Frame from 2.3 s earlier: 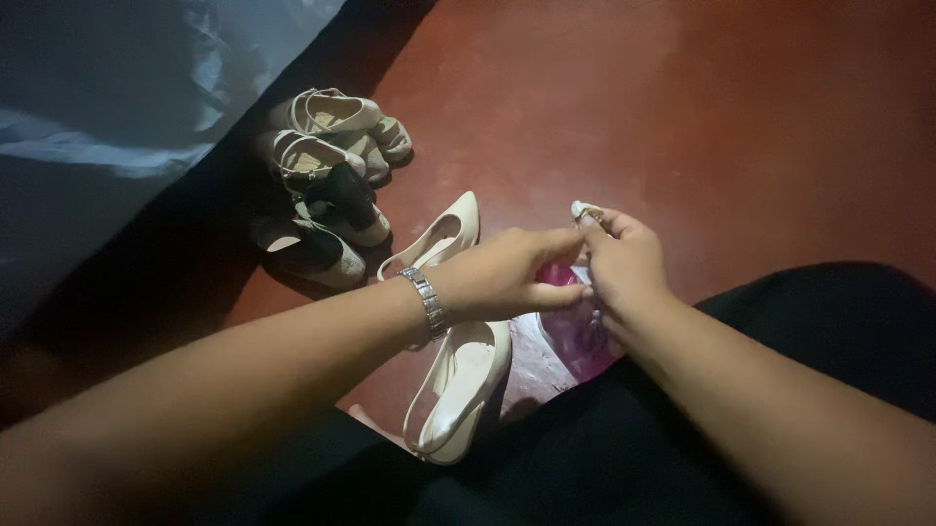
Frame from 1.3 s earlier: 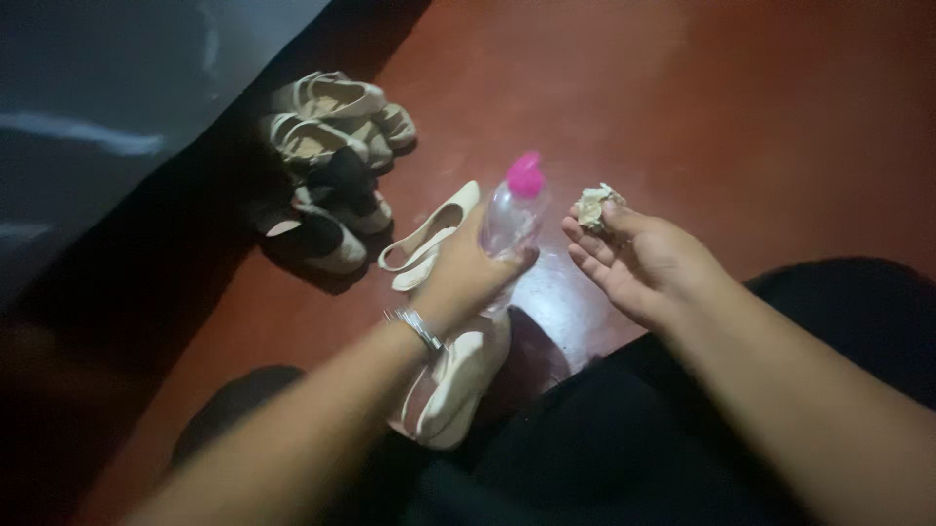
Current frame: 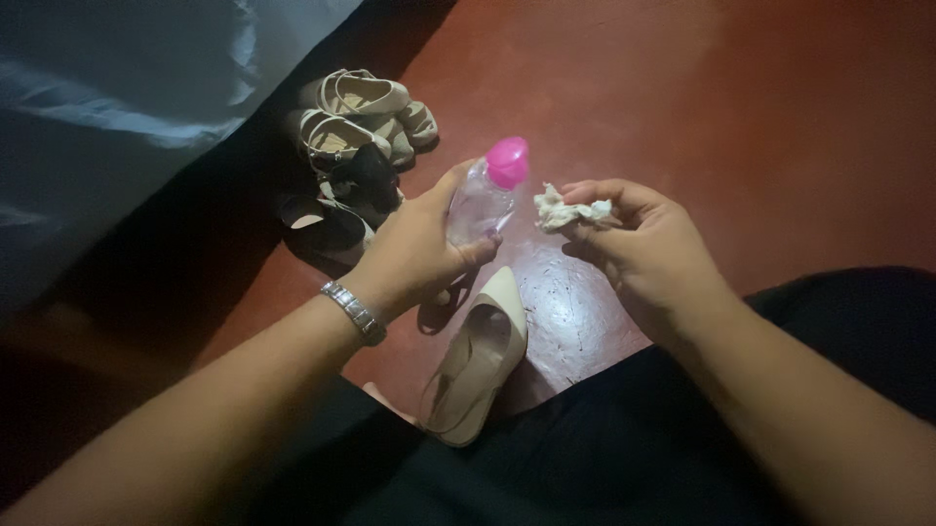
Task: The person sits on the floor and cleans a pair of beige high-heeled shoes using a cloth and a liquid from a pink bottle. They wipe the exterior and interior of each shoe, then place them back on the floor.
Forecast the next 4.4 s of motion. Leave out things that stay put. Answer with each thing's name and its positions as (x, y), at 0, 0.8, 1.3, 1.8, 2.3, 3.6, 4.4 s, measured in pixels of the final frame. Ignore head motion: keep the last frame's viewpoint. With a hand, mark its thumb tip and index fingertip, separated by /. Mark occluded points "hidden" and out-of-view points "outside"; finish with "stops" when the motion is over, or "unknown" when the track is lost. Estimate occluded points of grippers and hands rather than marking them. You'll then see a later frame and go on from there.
clear bottle with pink cap: (480, 205) (470, 213) (503, 195) (504, 219) (466, 157) (320, 271) (271, 303)
small crumpled white cloth: (570, 212) (590, 208) (591, 204) (587, 216) (587, 224) (567, 228) (531, 260)
left hand: (492, 247)/(477, 165) (488, 257)/(456, 177) (507, 244)/(493, 153) (500, 261)/(506, 182) (494, 215)/(518, 133) (328, 265)/(237, 199) (287, 301)/(230, 246)
right hand: (572, 223)/(566, 199) (589, 208)/(586, 199) (596, 206)/(579, 190) (584, 223)/(568, 208) (581, 227)/(557, 208) (578, 230)/(556, 212) (537, 264)/(523, 252)

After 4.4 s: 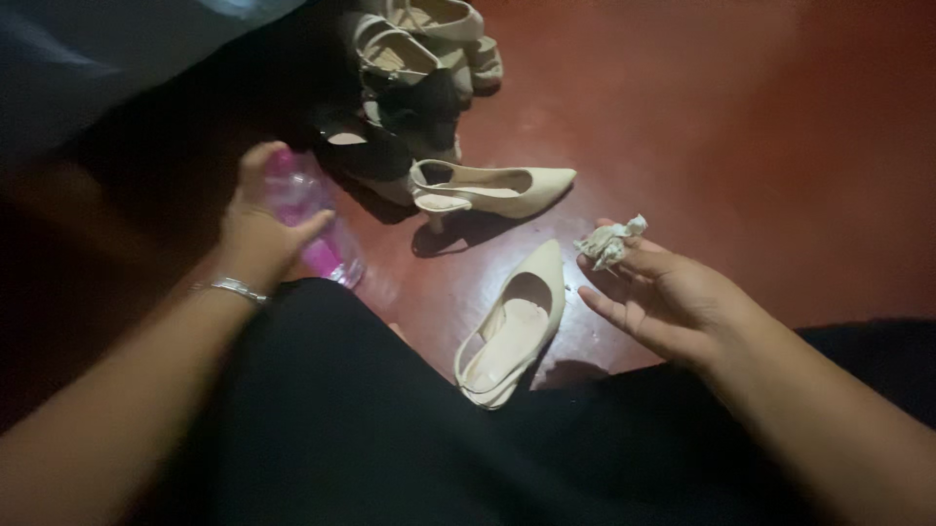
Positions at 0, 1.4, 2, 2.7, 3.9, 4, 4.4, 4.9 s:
small crumpled white cloth: (610, 241) (609, 266) (573, 254) (548, 288) (537, 287) (548, 247) (537, 288) (514, 287)
beige slingback high-heeled shoe: (515, 324) (536, 299) (538, 280) (543, 287) (531, 275) (536, 281) (523, 265) (514, 259)
left hand: (327, 221)/(282, 146) (501, 237)/(532, 259) (429, 210)/(534, 218) (433, 234)/(538, 237) (428, 224)/(514, 222) (444, 225)/(527, 221) (415, 225)/(497, 203) (411, 220)/(494, 195)
right hand: (619, 246)/(600, 231) (609, 265)/(605, 253) (583, 264)/(572, 234) (571, 297)/(546, 276) (560, 294)/(543, 268) (571, 256)/(555, 233) (546, 290)/(533, 275) (527, 285)/(512, 258)

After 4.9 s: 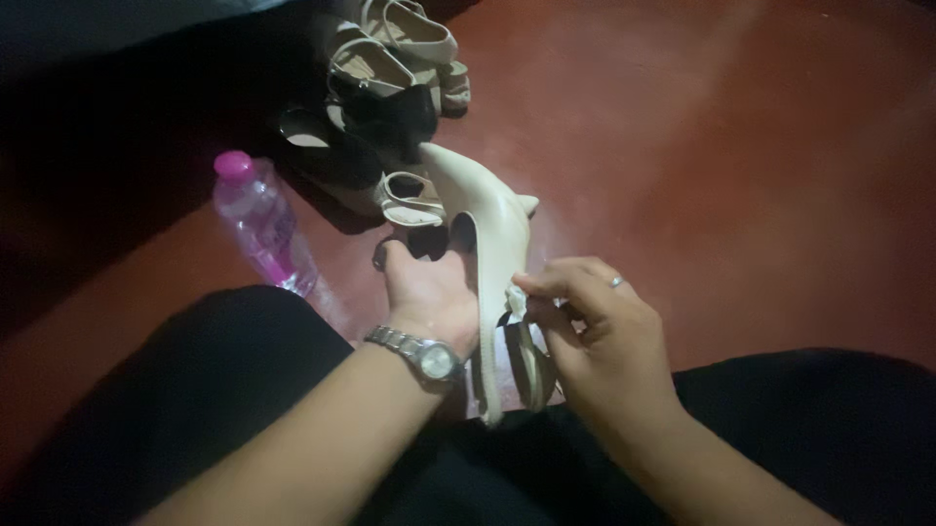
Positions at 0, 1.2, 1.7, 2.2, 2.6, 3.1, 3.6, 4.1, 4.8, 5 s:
small crumpled white cloth: (516, 301) (487, 316) (498, 293) (517, 242) (516, 313) (504, 337) (507, 319) (498, 274) (513, 251) (529, 295)
beige slingback high-heeled shoe: (496, 275) (490, 290) (498, 310) (524, 316) (515, 298) (509, 295) (513, 308) (514, 309) (516, 290) (513, 305)
left hand: (392, 227)/(478, 210) (417, 216)/(491, 231) (484, 249)/(505, 257) (508, 262)/(526, 258) (490, 241)/(514, 243) (482, 245)/(508, 249) (491, 259)/(501, 258) (488, 261)/(509, 256) (488, 245)/(513, 245) (473, 242)/(494, 247)
right hand: (529, 300)/(517, 273) (497, 316)/(479, 294) (511, 310)/(502, 288) (536, 255)/(522, 231) (534, 319)/(517, 300) (519, 339)/(503, 318) (534, 336)/(509, 308) (512, 271)/(503, 261) (534, 259)/(520, 238) (539, 299)/(526, 277)

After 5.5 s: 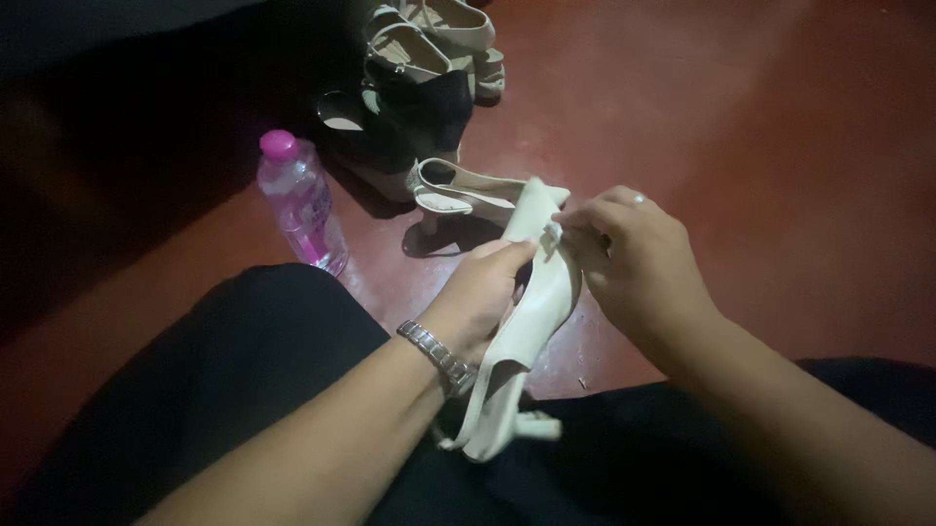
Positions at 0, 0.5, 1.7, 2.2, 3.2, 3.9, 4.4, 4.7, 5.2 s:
small crumpled white cloth: (551, 234) (537, 283) (565, 251) (570, 260) (567, 266) (564, 259) (581, 281) (610, 234) (593, 230)
beige slingback high-heeled shoe: (532, 307) (521, 277) (539, 284) (533, 285) (526, 306) (537, 315) (546, 323) (559, 343) (552, 340)
left hand: (529, 244)/(548, 254) (516, 212)/(546, 220) (552, 231)/(545, 202) (550, 225)/(555, 196) (554, 239)/(573, 244) (566, 271)/(582, 275) (585, 278)/(600, 270) (587, 292)/(602, 296) (569, 271)/(599, 268)
right hand: (562, 237)/(558, 223) (555, 278)/(543, 263) (578, 254)/(570, 239) (585, 260)/(576, 244) (582, 265)/(574, 252) (587, 261)/(571, 248) (602, 280)/(591, 270) (625, 229)/(612, 217) (614, 230)/(602, 217)

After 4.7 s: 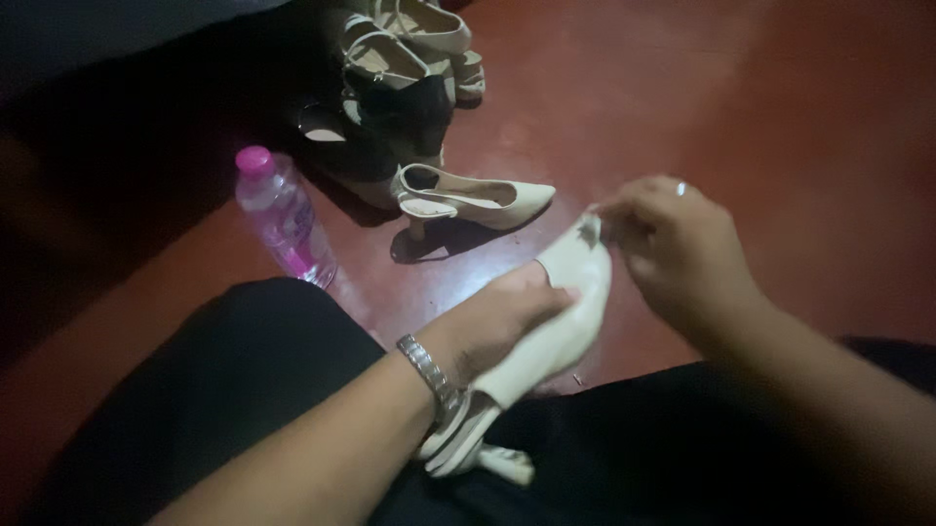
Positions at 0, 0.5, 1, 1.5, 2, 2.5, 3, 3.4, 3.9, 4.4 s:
small crumpled white cloth: (588, 228) (571, 225) (597, 224) (572, 237) (557, 287) (549, 290) (548, 301) (573, 232) (585, 237) (613, 312)
beige slingback high-heeled shoe: (544, 339) (537, 337) (549, 351) (539, 327) (529, 310) (520, 314) (517, 314) (530, 343) (537, 354) (542, 324)
left hand: (569, 287)/(585, 291) (551, 267)/(581, 263) (486, 215)/(612, 273) (484, 205)/(599, 243) (472, 202)/(580, 238) (454, 197)/(569, 223) (457, 200)/(571, 231) (470, 212)/(596, 254) (482, 213)/(606, 269) (510, 200)/(602, 258)
right hand: (603, 223)/(589, 211) (592, 224)/(580, 212) (609, 230)/(603, 210) (588, 234)/(579, 222) (585, 283)/(573, 272) (568, 282)/(554, 268) (570, 282)/(555, 271) (590, 230)/(581, 216) (599, 236)/(585, 219) (628, 314)/(605, 301)

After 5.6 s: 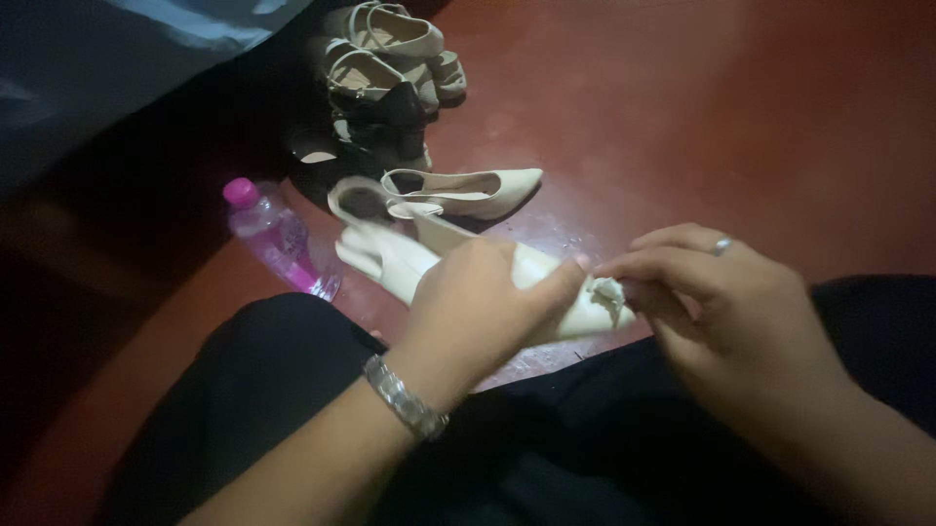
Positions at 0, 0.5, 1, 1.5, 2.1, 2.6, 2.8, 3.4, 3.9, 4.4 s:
small crumpled white cloth: (607, 294) (621, 368) (606, 320) (613, 312) (619, 247) (641, 272) (602, 197) (593, 165) (610, 156) (576, 273)
beige slingback high-heeled shoe: (490, 282) (520, 288) (534, 287) (537, 284) (537, 271) (548, 300) (548, 299) (531, 268) (417, 223) (389, 247)
left hand: (582, 263)/(524, 297) (586, 286)/(547, 312) (606, 269)/(584, 285) (603, 269)/(582, 286) (545, 211)/(581, 232) (568, 213)/(608, 279) (563, 208)/(594, 273) (535, 169)/(588, 259) (485, 146)/(549, 211) (498, 143)/(562, 209)
right hand: (627, 291)/(616, 271) (631, 361)/(606, 343) (631, 321)/(597, 303) (638, 308)/(604, 295) (630, 246)/(605, 236) (654, 268)/(619, 247) (612, 202)/(586, 192) (601, 173)/(583, 162) (624, 159)/(597, 142) (601, 194)/(563, 173)

